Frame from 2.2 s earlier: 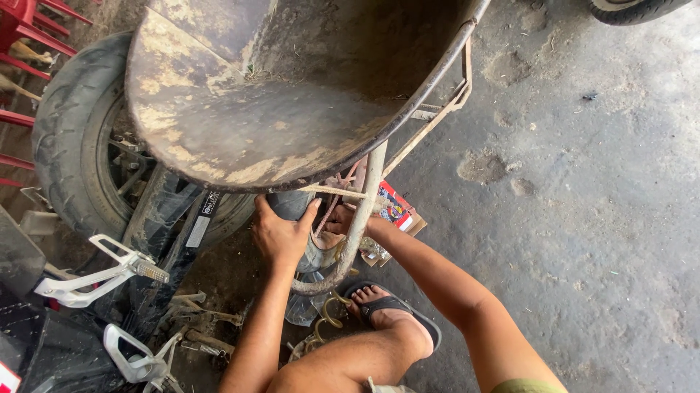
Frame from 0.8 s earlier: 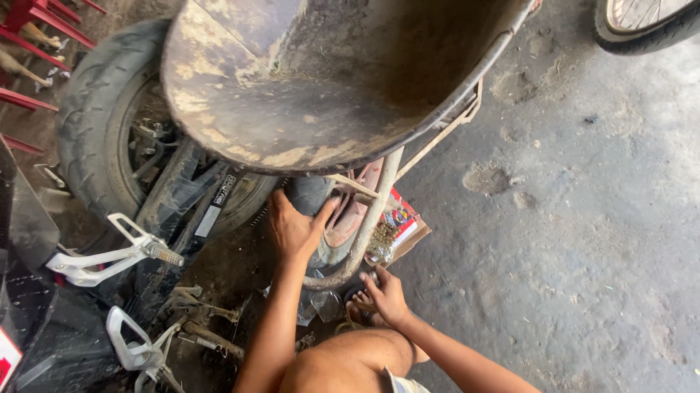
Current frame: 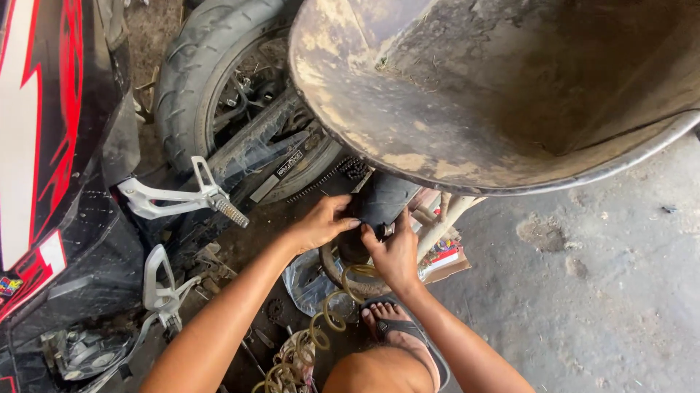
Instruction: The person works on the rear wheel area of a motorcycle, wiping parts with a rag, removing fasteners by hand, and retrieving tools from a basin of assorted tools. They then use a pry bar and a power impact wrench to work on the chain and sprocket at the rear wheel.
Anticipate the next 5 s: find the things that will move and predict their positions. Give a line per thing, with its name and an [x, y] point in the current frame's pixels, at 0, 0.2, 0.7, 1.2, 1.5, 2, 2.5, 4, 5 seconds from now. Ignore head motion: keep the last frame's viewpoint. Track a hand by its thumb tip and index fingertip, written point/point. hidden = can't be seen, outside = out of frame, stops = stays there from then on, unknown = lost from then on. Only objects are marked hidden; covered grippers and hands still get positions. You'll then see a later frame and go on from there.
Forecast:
yellow coiled air hose: [323, 327] [305, 334] [399, 352] [430, 339] [414, 329] [386, 327] [381, 325] hidden outside
wheelbarrow wheel: [383, 210] [378, 210] [386, 221] [402, 232] [402, 233] [394, 231] [398, 229] [397, 236] [310, 269]
left hand: [357, 223]/[346, 198] [356, 222]/[345, 198] [365, 221]/[350, 204] [395, 236]/[356, 212] [398, 239]/[359, 213] [399, 240]/[359, 216] [401, 240]/[358, 216] [403, 233]/[356, 213] [274, 388]/[277, 365]
right hand: [361, 227]/[394, 203] [358, 230]/[395, 204] [389, 254]/[404, 250] [421, 271]/[418, 257] [395, 240]/[389, 239] [387, 241]/[384, 242] [386, 249]/[387, 254] [406, 304]/[406, 296] [369, 349]/[361, 327]

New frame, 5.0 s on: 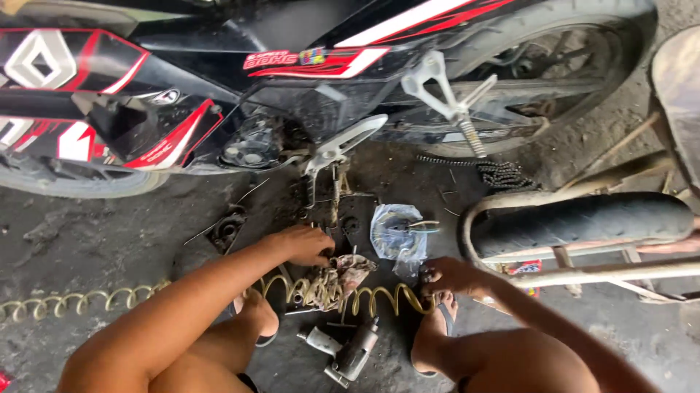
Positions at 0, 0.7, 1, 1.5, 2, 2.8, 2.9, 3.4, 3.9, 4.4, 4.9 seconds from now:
yellow coiled air hose: [148, 295] [110, 304] [72, 295] [103, 287] [113, 266] stops
dirty rag: [341, 279] [330, 287] [334, 279] [301, 282] [288, 251] [276, 293] [280, 277] [297, 274] [312, 248] [322, 237] [321, 250]
left hand: [330, 263]/[338, 250] [279, 304]/[271, 296] [204, 291]/[204, 290] [240, 279]/[226, 267] [294, 229]/[291, 228] [283, 297]/[285, 282] [291, 279]/[292, 265] [305, 277]/[308, 251] [310, 215]/[320, 226] [321, 229]/[310, 224] [324, 239]/[320, 237]
right hand: [424, 302]/[419, 283] [336, 267]/[343, 267] [337, 286]/[322, 269] [311, 264]/[312, 260] [300, 241]/[273, 242] [373, 210]/[343, 195] unknown

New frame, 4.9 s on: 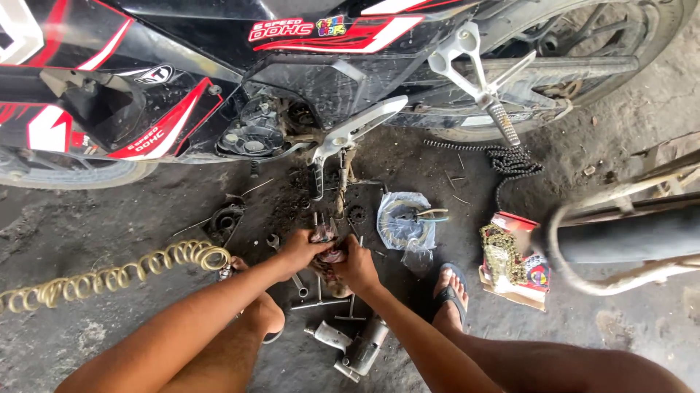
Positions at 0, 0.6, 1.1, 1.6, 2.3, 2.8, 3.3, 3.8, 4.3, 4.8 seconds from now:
dirty rag: [328, 257] [349, 283] hidden hidden hidden hidden hidden [354, 351] stops
left hand: [334, 246]/[328, 243] [248, 248]/[234, 241] outside outside outside outside outside outside outside outside
right hand: [332, 261]/[341, 245] [341, 241]/[338, 249] [333, 290]/[337, 273] [335, 322]/[299, 292] [278, 336]/[259, 340] [281, 331]/[264, 333] [286, 344]/[271, 342] [295, 340]/[282, 339] [293, 337]/[278, 335] [298, 330]/[285, 327]

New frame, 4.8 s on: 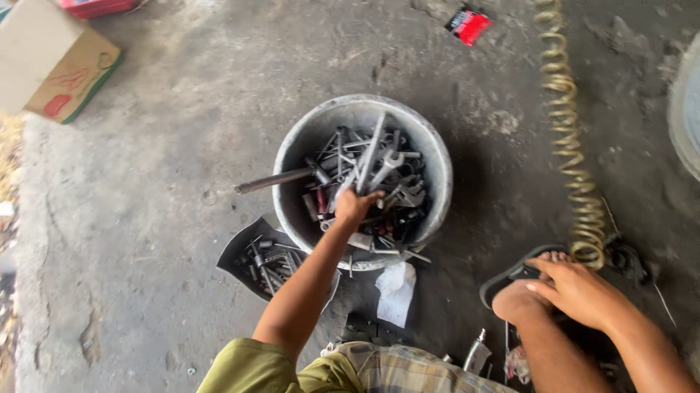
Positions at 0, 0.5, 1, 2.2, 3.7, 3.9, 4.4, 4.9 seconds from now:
metal-handled hammer: [365, 175] [378, 173] [376, 178] [342, 104] [332, 125] [332, 125] hidden hidden
left hand: [382, 195]/[362, 197] [388, 213]/[372, 200] [391, 219]/[374, 203] [324, 138]/[322, 126] [406, 212]/[412, 202] [411, 209]/[417, 199] [419, 107]/[422, 88] outside
right hand: [534, 288]/[533, 266] [543, 300]/[541, 281] [538, 286]/[538, 266] [546, 299]/[547, 280] [571, 327]/[573, 307] [614, 353]/[617, 335] [599, 343]/[601, 328] [513, 302]/[509, 301]

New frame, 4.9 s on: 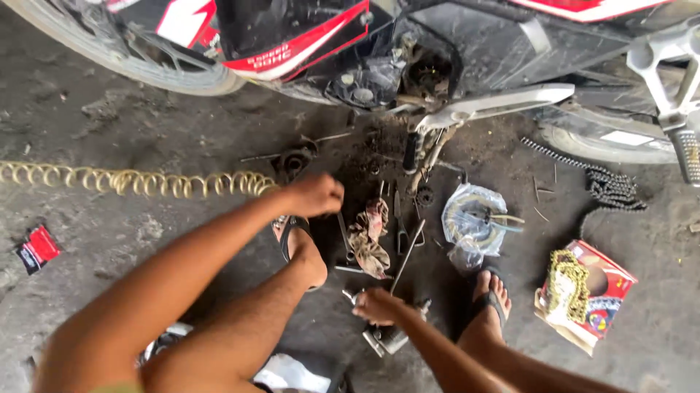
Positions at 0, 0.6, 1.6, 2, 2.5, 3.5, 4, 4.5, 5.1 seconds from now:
yellow coiled air hose: [137, 182] [183, 196] [181, 218] [184, 227] [195, 202] [203, 207] [219, 219] [235, 222] [239, 222]
silver impact wrench: [392, 334] [392, 334] [392, 334] [392, 334] [392, 334] [392, 334] [414, 320] [434, 269] [433, 263]
left hand: [329, 211]/[325, 212] [303, 208]/[299, 210] [390, 224]/[389, 235] [386, 229]/[380, 236] [390, 212]/[371, 211] [343, 264]/[342, 257] [391, 290]/[419, 272] [430, 284]/[435, 279] [432, 287]/[437, 273]
right hand: [361, 314]/[362, 315] [341, 274]/[338, 285] [363, 255]/[361, 255] [368, 257]/[369, 251] [373, 278]/[376, 283] [344, 321]/[351, 305] [404, 323]/[406, 306] [435, 290]/[445, 281] [446, 292]/[451, 294]

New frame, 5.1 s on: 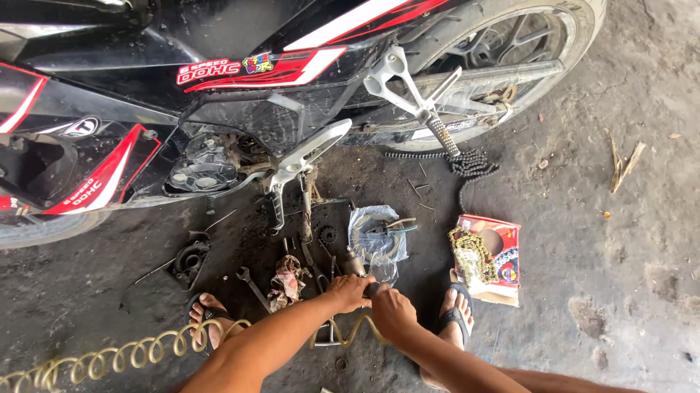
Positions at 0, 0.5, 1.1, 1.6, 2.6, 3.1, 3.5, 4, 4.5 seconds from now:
yellow coiled air hose: [153, 349] [161, 351] [134, 351] [147, 348] hidden hidden hidden hidden hidden
silver impact wrench: [362, 279] [358, 277] [351, 267] [358, 291] stops
T-handle socket wrench: [331, 325] [331, 325] [331, 325] [325, 284] [452, 211] [515, 148] [511, 146] [511, 144] [507, 138]
left hand: [370, 301]/[370, 286] [366, 301]/[367, 287] [331, 270]/[327, 261] [325, 294]/[322, 299] [420, 236]/[424, 226] [488, 151]/[489, 145] [483, 150]/[483, 145] [486, 153]/[484, 145] [479, 137]/[478, 141]
right hand: [380, 301]/[385, 301] [377, 305]/[382, 312] [349, 285]/[373, 272] [394, 301]/[400, 292] [429, 281]/[430, 231] [499, 217]/[496, 202] [502, 207]/[495, 194] [505, 203]/[502, 205] [508, 227]/[504, 170]

